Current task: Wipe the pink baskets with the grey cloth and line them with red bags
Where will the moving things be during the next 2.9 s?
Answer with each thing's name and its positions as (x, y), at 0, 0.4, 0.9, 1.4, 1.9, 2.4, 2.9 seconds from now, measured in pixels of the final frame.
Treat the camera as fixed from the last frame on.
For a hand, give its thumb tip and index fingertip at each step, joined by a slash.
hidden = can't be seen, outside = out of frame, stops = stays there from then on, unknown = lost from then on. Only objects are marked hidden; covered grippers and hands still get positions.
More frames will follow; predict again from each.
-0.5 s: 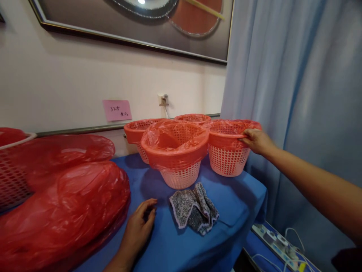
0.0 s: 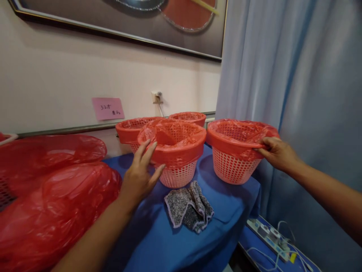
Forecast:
pink basket lined with red bag: (174, 153) (185, 148) stops
left hand: (161, 165)/(156, 147) (177, 150)/(172, 145) (178, 151)/(176, 135) (159, 200)/(160, 192) (166, 166)/(165, 153) (168, 156)/(165, 142) (147, 215)/(150, 203)
right hand: (256, 147)/(261, 151) (260, 147)/(264, 150) (259, 148)/(257, 140) (264, 146)/(262, 147) (266, 152)/(263, 146) (266, 153)/(264, 143) (268, 158)/(271, 142)

